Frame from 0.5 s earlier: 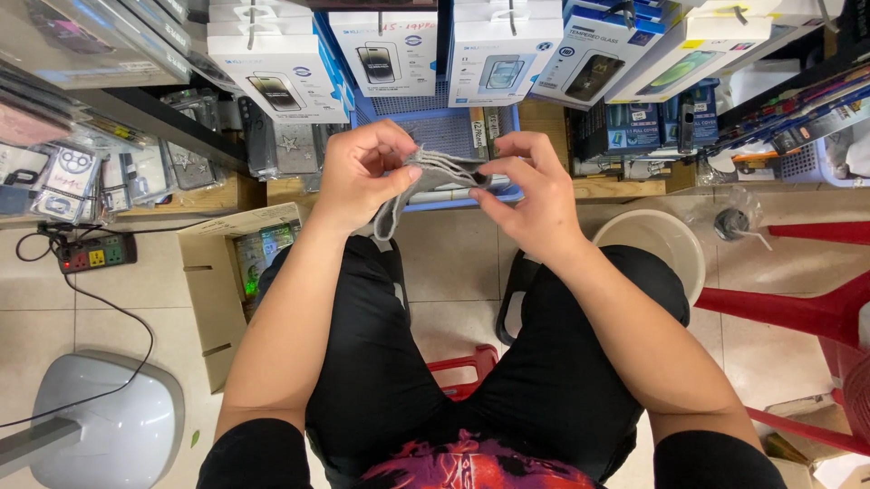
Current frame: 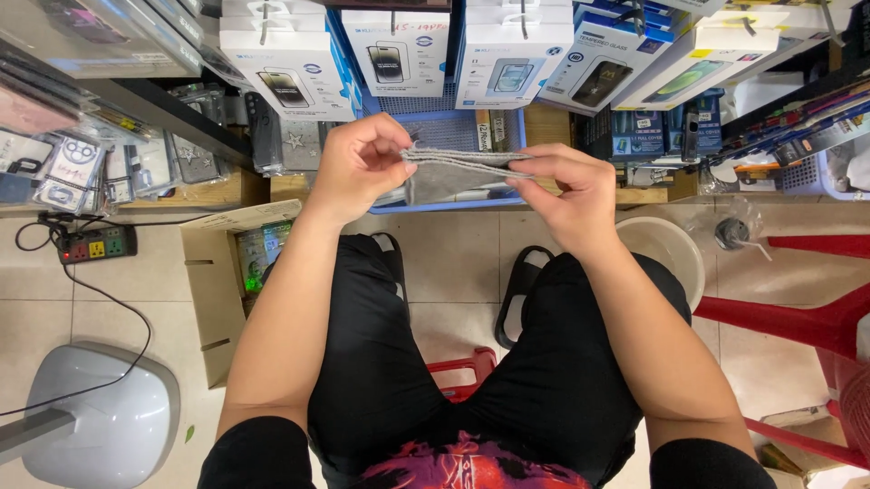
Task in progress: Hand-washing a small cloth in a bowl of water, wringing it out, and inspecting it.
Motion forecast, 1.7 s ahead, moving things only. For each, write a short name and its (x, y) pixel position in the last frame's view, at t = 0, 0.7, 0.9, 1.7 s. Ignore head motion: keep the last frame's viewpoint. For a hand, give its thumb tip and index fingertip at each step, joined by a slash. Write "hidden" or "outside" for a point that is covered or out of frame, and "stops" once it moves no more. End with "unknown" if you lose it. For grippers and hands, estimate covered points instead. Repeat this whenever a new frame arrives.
small gray cloth: (459, 171) (470, 240) (447, 192) (455, 172)
left hand: (414, 167)/(410, 147) (484, 209)/(465, 203) (435, 153)/(418, 156) (373, 140)/(385, 147)
right hand: (512, 179)/(513, 168) (486, 214)/(483, 186) (493, 204)/(488, 207) (497, 209)/(492, 183)

